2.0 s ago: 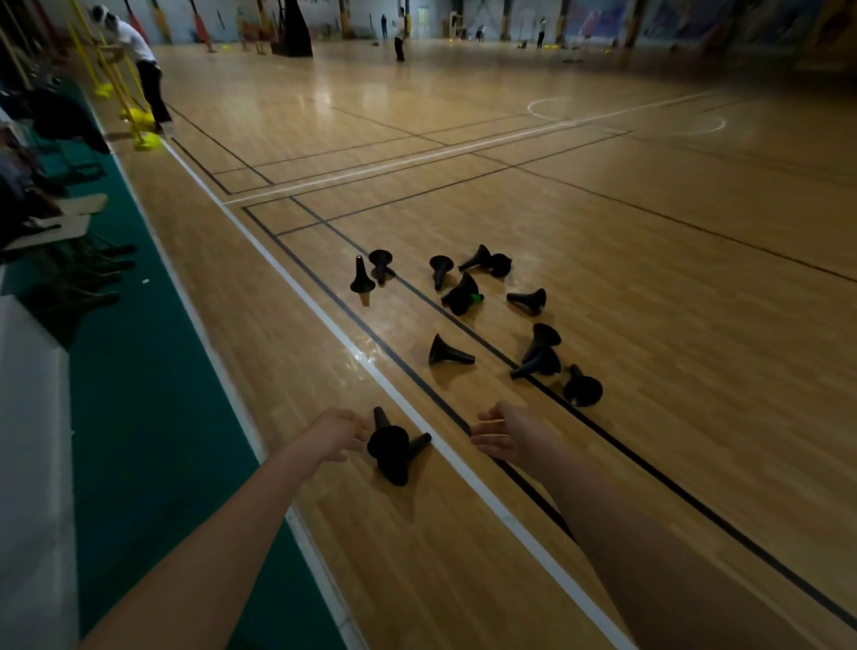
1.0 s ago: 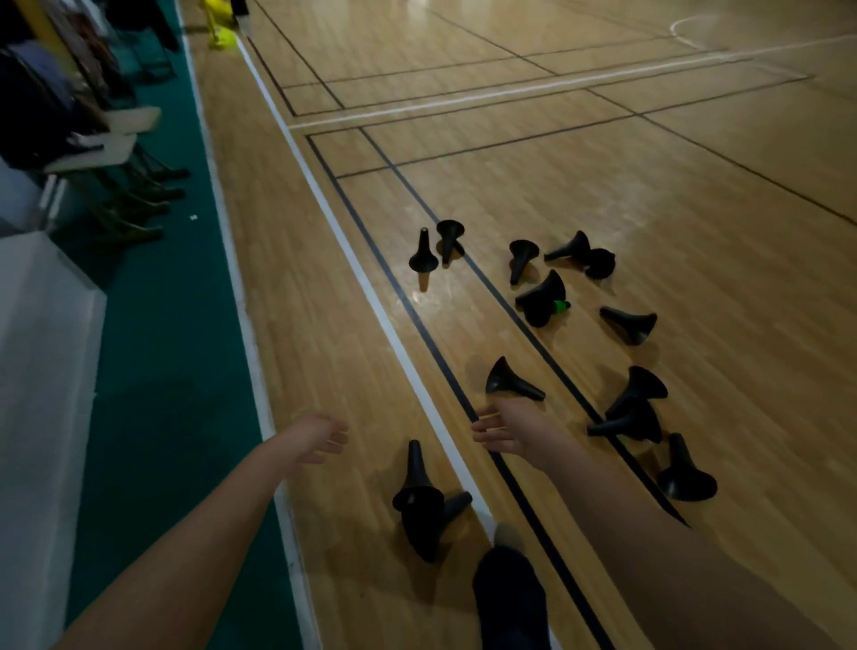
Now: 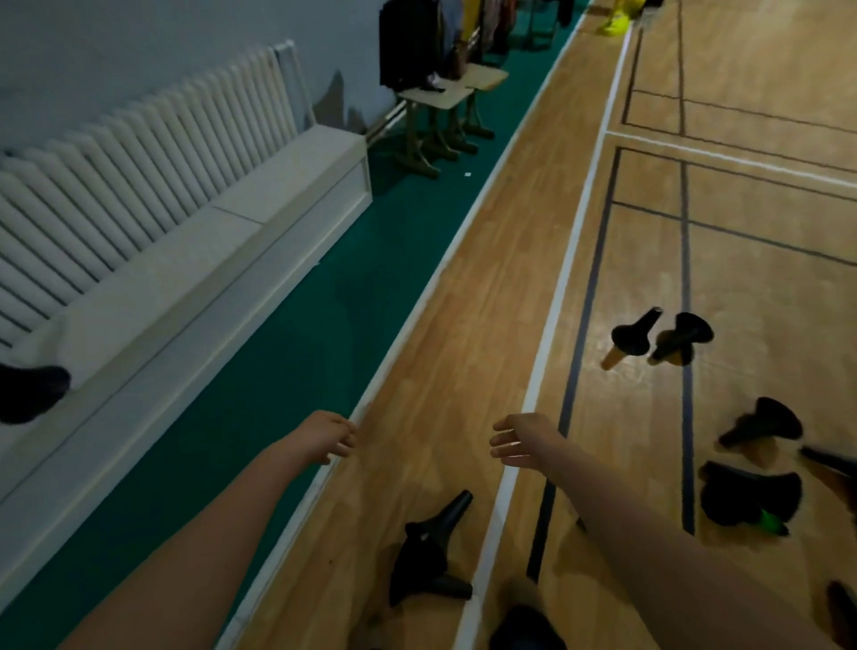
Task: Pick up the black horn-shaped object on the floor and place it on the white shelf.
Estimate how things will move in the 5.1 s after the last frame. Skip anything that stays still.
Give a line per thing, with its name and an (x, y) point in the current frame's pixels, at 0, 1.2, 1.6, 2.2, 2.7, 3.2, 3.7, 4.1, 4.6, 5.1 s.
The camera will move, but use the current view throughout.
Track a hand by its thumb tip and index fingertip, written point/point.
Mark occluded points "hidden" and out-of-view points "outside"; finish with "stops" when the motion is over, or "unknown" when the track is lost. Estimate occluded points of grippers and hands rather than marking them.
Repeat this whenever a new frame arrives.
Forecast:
black horn-shaped cone: (435, 528) (435, 528) (441, 527) (433, 499) (350, 496) outside outside outside outside outside
left hand: (343, 429)/(353, 434) (414, 533)/(422, 535) (428, 536)/(430, 536) (404, 509)/(410, 506) (288, 578)/(311, 557) outside outside outside outside outside
right hand: (499, 423)/(494, 433) (471, 485)/(470, 487) (469, 491)/(469, 492) (478, 443)/(483, 433) (415, 405)/(417, 412) (171, 576)/(163, 582) outside outside outside outside

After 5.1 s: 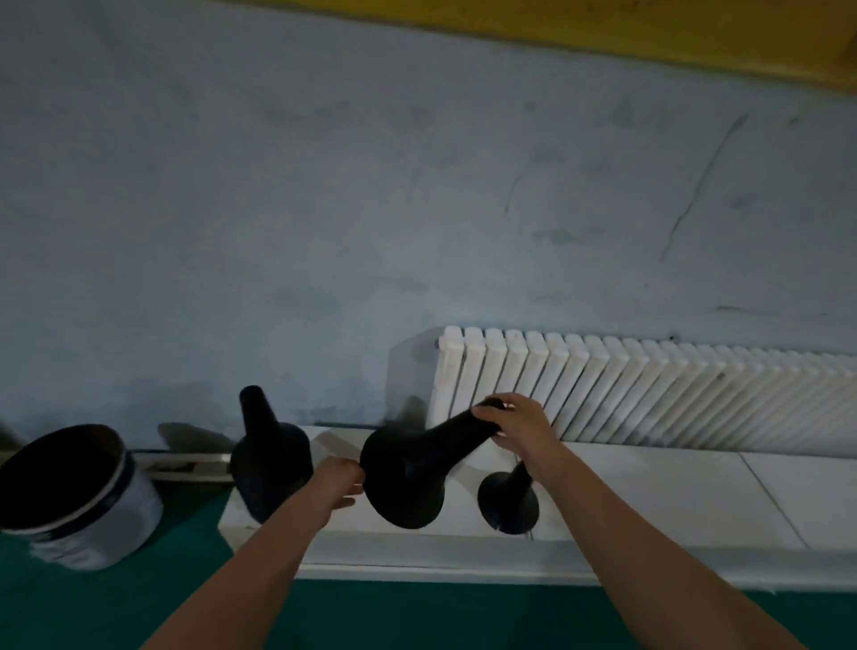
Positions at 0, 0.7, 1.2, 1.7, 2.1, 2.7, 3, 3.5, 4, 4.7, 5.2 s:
black horn-shaped cone: (419, 458) (416, 486) (410, 496) stops
left hand: (365, 476)/(370, 473) (417, 418)/(424, 421) (413, 394)/(420, 397) (494, 370)/(498, 378) (611, 454)/(617, 471) outside outside unknown
right hand: (473, 408)/(479, 401) (430, 419)/(432, 410) (451, 397)/(449, 398) (562, 387)/(557, 393) (715, 541)/(706, 541) unknown

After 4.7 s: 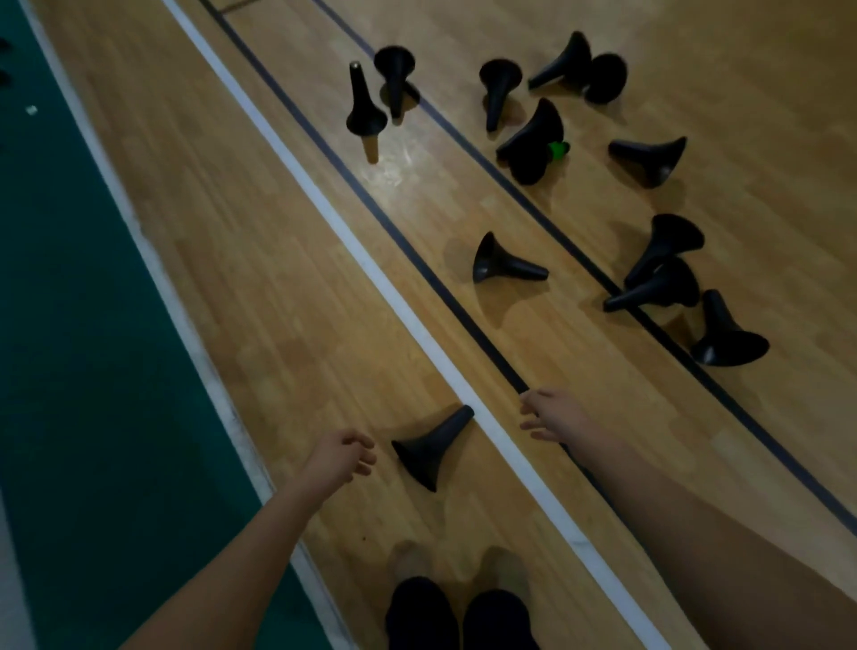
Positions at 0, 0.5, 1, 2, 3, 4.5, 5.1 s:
black horn-shaped cone: (430, 450) (430, 450) (426, 449) (340, 342) outside hidden hidden
left hand: (356, 445)/(373, 448) (400, 454)/(405, 461) (405, 451)/(396, 446) (214, 323)/(224, 312) unknown
right hand: (522, 393)/(518, 400) (470, 415)/(477, 407) (460, 423)/(462, 415) (529, 254)/(515, 250) (22, 281)/(35, 227) unknown

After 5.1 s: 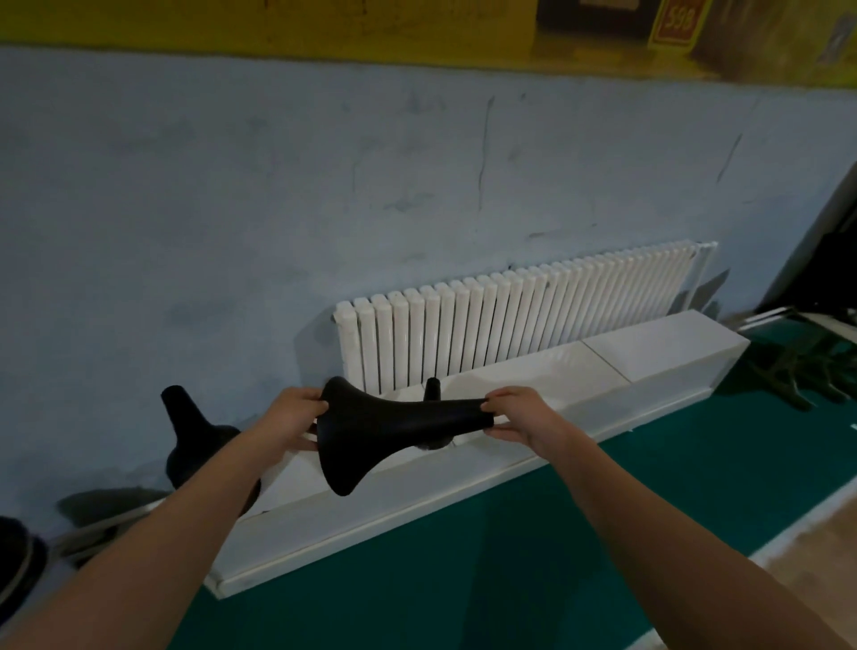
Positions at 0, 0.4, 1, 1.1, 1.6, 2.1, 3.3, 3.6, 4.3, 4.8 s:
black horn-shaped cone: (382, 428) (412, 378) (359, 326) (349, 321) (330, 320) (345, 353) (354, 382) (354, 382) hidden hidden
left hand: (323, 407)/(332, 400) (352, 371)/(359, 369) (315, 325)/(320, 328) (307, 322)/(313, 324) (293, 340)/(297, 334) (316, 378)/(318, 380) (356, 313)/(359, 319) (393, 264)/(399, 270) (423, 227)/(430, 232) (446, 247)/(455, 248)
right hand: (480, 408)/(481, 402) (491, 362)/(491, 357) (427, 319)/(427, 316) (417, 314)/(418, 311) (384, 306)/(387, 304) (376, 337)/(383, 335) (390, 310)/(388, 317) (431, 264)/(427, 269) (481, 234)/(471, 238) (497, 258)/(488, 260)

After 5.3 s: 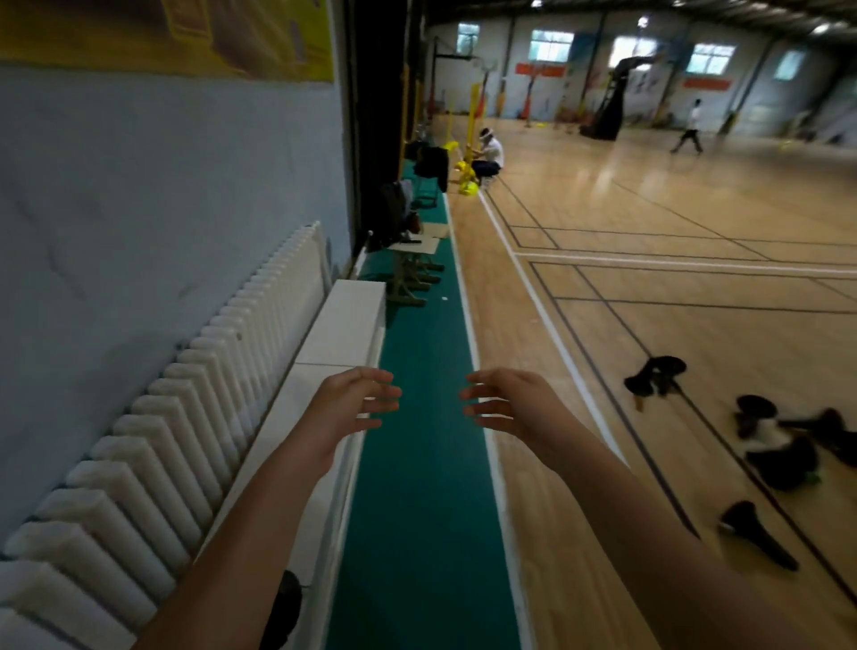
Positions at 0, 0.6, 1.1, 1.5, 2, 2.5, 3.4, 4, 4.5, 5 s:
left hand: (373, 388)/(391, 381) (772, 478)/(785, 480) outside outside outside outside outside outside outside outside
right hand: (485, 378)/(466, 383) outside outside outside outside outside outside outside outside outside

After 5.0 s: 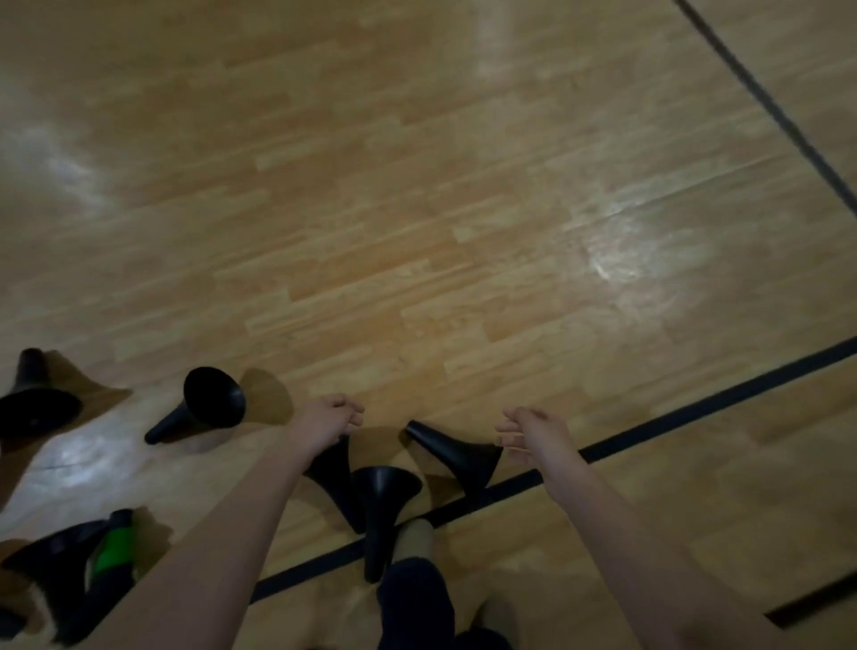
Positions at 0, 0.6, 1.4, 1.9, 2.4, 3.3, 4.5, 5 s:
black horn-shaped cone: (462, 458) (466, 459) (486, 455) (596, 429) outside hidden hidden hidden
left hand: (348, 404)/(365, 414) (410, 435)/(404, 430) (414, 407)/(417, 415) (435, 327)/(430, 334) (624, 169)/(647, 132) unknown
right hand: (510, 411)/(504, 414) (490, 467)/(497, 455) (529, 484)/(540, 449) (777, 531)/(771, 433) unknown

